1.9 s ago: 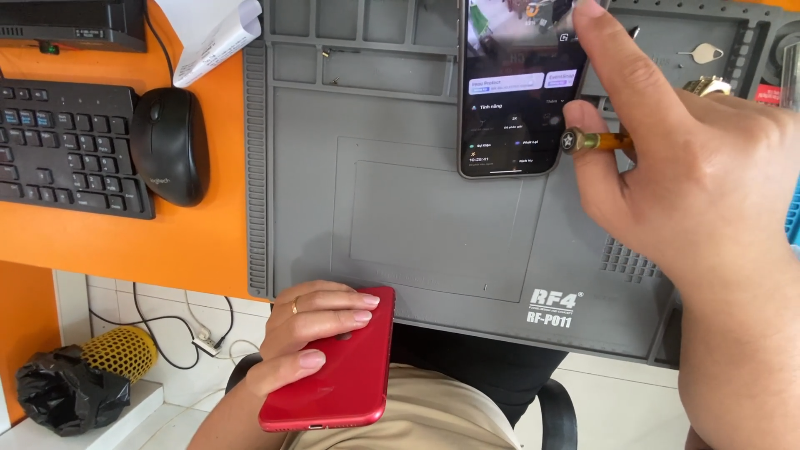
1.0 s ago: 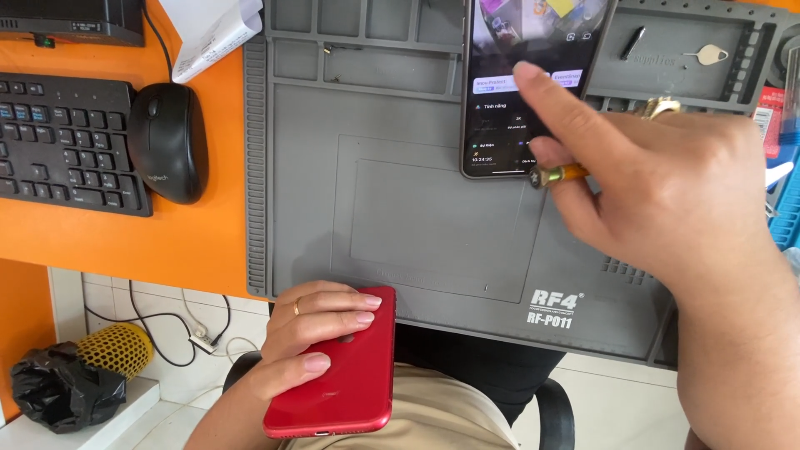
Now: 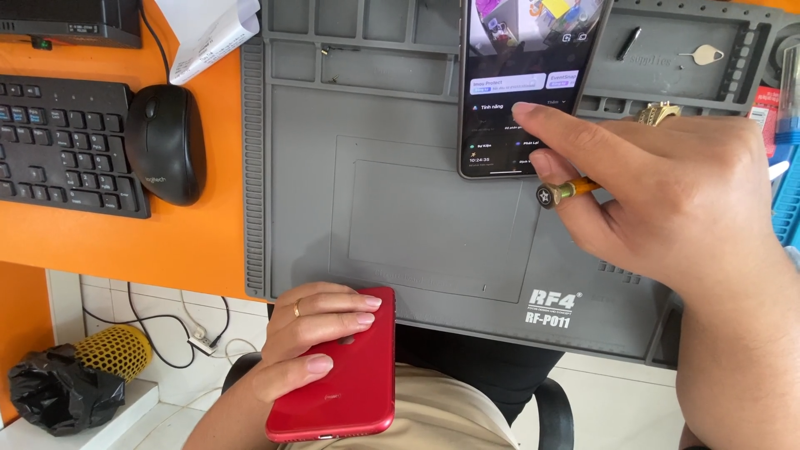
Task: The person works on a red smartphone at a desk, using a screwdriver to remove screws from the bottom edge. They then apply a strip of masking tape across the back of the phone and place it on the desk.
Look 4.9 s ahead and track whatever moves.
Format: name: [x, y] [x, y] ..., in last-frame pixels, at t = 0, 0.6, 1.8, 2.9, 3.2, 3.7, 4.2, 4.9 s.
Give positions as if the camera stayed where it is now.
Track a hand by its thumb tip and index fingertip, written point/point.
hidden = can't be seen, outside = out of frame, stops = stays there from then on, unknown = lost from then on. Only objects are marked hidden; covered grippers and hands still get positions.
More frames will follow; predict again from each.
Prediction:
red smartphone: [340, 366] [337, 366] [355, 350] [461, 389] [462, 398] [478, 392] [482, 404] [474, 395]
gold and orange precision screwdriver: [585, 186] [580, 190] [770, 311] outside outside outside outside outside
left hand: [318, 344]/[356, 326] [320, 353]/[328, 360] [365, 351]/[357, 333] [440, 375]/[455, 370] [440, 386]/[462, 378] [460, 379]/[473, 382] [468, 389]/[475, 399] [449, 380]/[468, 379]
right hand: [570, 141]/[534, 116] [561, 142]/[531, 121] outside/[788, 352] outside outside outside/[640, 448] outside outside/[655, 425]

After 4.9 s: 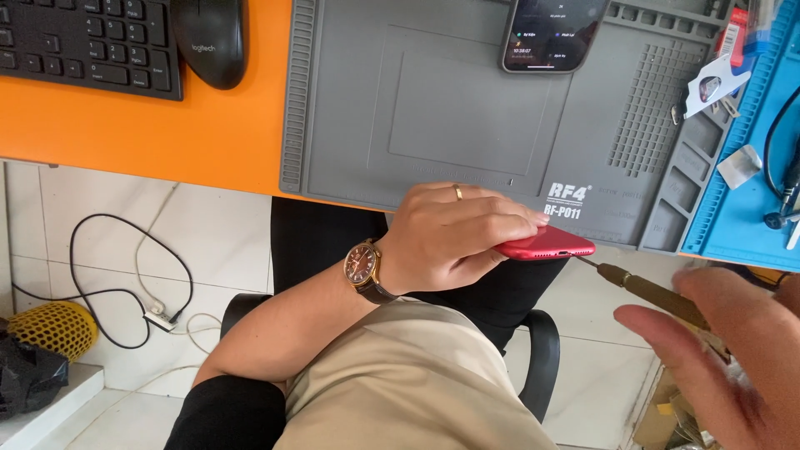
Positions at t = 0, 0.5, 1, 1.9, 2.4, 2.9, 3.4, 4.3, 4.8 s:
red smartphone: [538, 241] [536, 248] [536, 251] [463, 241] [461, 241] [471, 224] [466, 226] [463, 232] [460, 236]
gold and orange precision screwdriver: [675, 304] [664, 318] [657, 324] [722, 205] [623, 61] [607, 106] [603, 120] [593, 112] [600, 127]
left hand: [512, 234]/[532, 228] [513, 235]/[533, 243] [508, 235]/[533, 244] [463, 237]/[467, 234] [453, 218]/[454, 220] [460, 234]/[466, 211] [455, 231]/[460, 216] [448, 239]/[458, 221] [452, 238]/[451, 229]
right hand: [632, 338]/[666, 281] [635, 361]/[661, 307] [648, 379]/[653, 343] [759, 178]/[701, 195] [647, 40]/outside [646, 85]/[577, 35] [623, 92]/[565, 61] [619, 89]/[563, 37] [611, 105]/[561, 61]

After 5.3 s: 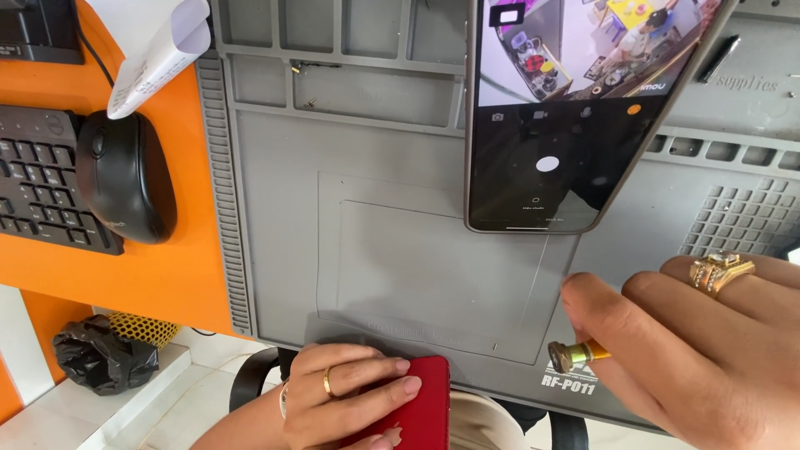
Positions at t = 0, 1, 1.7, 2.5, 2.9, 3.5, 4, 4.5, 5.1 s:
red smartphone: [406, 423] [402, 438] outside outside outside outside outside stops
gold and orange precision screwdriver: [598, 350] [650, 373] [587, 333] [584, 345] [697, 378] outside outside outside outside
tiny phone screw: [495, 346] [495, 346] [495, 346] [501, 339] [537, 361] hidden hidden hidden hidden
left hand: [395, 417]/[406, 388] [387, 427]/[383, 432] [396, 414]/[387, 431] [394, 412]/[391, 427] outside [542, 424]/[573, 429] [547, 407]/[574, 414] [538, 399]/[567, 413] [556, 427]/[573, 416]
right hand: [584, 305]/[597, 301] [609, 362]/[577, 300] [552, 349]/[542, 309] [543, 374]/[536, 331] [637, 384]/[608, 344] outside outside outside outside/[711, 410]

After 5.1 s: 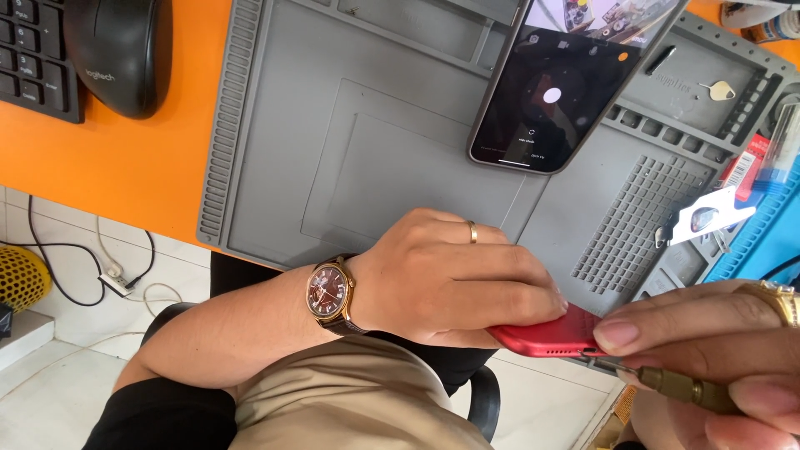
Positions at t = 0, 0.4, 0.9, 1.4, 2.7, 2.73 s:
red smartphone: [540, 330] [550, 327] [498, 262] [442, 261] [455, 257] [455, 255]
gold and orange precision screwdriver: [702, 392] [710, 383] [720, 261] [669, 233] [644, 234] [646, 233]
left hand: [543, 303]/[550, 304] [546, 309]/[552, 301] [525, 283]/[489, 261] [501, 271]/[505, 268] [503, 264]/[482, 262] [503, 264]/[482, 262]
right hand: [678, 353]/[620, 337] [687, 354]/[620, 307] [680, 269]/[693, 239] [638, 252]/[689, 214] [624, 244]/[640, 194] [631, 238]/[644, 216]

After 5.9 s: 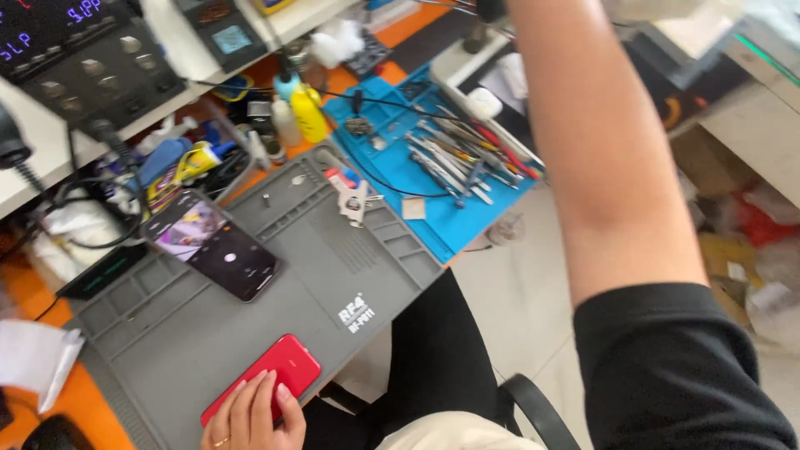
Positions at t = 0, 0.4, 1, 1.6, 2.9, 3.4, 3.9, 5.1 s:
roll of masking tape: hidden [358, 19] outside outside outside outside outside outside
left hand: [275, 386]/[272, 375] [283, 422]/[272, 406] outside outside [304, 444]/outside [325, 428]/[362, 421] outside outside

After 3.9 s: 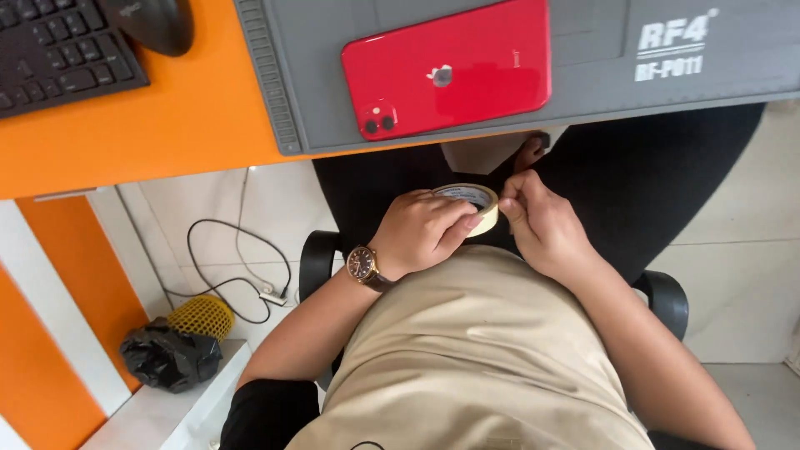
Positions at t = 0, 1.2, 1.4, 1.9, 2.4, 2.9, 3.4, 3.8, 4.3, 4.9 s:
red smartphone: [446, 69] [446, 69] [446, 69] [446, 69] [446, 69] [446, 69] [446, 69] [446, 69] [446, 69] [471, 60]
roll of masking tape: [464, 207] [410, 222] [392, 217] [290, 263] [114, 136] [83, 136] stops
strip of masking tape: hidden [460, 197] [465, 208] [485, 248] [479, 213] [451, 210] [453, 48] [447, 51] [453, 50] [472, 23]
left hand: [475, 219]/[468, 219] [453, 227]/[455, 228] [433, 221]/[449, 208] [367, 325]/[416, 337] [198, 171]/[184, 136] [405, 241]/[413, 232] [351, 50]/[354, 58] [355, 48]/[353, 32] [483, 126]/[465, 50] [486, 106]/[470, 35]
right hand: [502, 197]/[507, 198] [471, 253]/[473, 208] [453, 235]/[470, 222] [409, 337]/[439, 328] [485, 250]/[466, 260] [447, 260]/[439, 207] outside outside [502, 120]/[501, 47] [573, 68]/outside

